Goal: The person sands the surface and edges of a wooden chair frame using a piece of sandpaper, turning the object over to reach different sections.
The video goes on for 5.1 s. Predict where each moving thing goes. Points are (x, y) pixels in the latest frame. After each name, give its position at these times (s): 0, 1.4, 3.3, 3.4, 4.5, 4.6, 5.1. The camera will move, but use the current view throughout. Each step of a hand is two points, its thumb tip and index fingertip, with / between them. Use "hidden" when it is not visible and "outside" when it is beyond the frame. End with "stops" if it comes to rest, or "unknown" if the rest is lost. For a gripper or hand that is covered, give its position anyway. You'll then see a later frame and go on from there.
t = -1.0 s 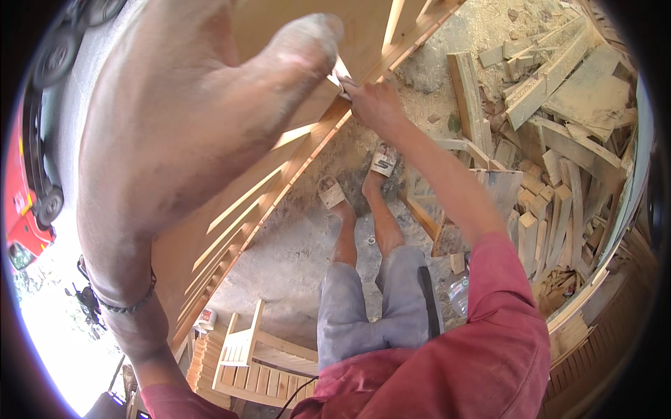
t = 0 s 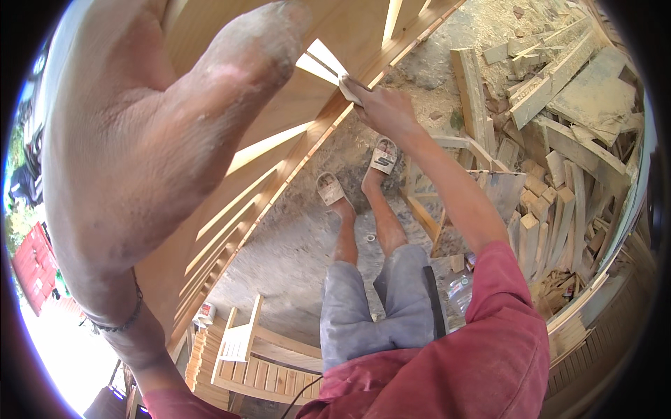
folded piece of sandpaper: (349, 90) (324, 94) (394, 234) (394, 237) (398, 239) stops
left hand: (321, 5)/outside (258, 22)/outside (370, 131)/(349, 99) (371, 127)/(349, 95) (351, 155)/(328, 122) (346, 149)/(322, 116) (352, 150)/(325, 119)
right hand: (356, 104)/(343, 76) (352, 102)/(337, 81) (389, 248)/(387, 256) stops

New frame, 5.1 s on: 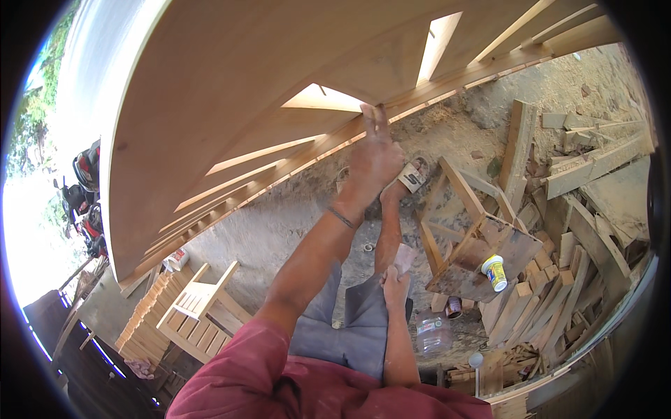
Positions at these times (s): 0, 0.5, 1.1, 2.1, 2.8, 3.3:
folded piece of sandpaper: (404, 258) (409, 258) (413, 254) (417, 245) (417, 232) (420, 236)
left hand: (398, 153)/(383, 112) (439, 125)/(426, 79) (478, 114)/(466, 66) (515, 85)/(509, 42) (530, 30)/(554, 12) unknown
right hand: (391, 268)/(385, 276) (397, 267)/(391, 272) (401, 263)/(395, 268) (406, 251)/(409, 243) (408, 239)/(411, 232) (407, 243)/(400, 243)

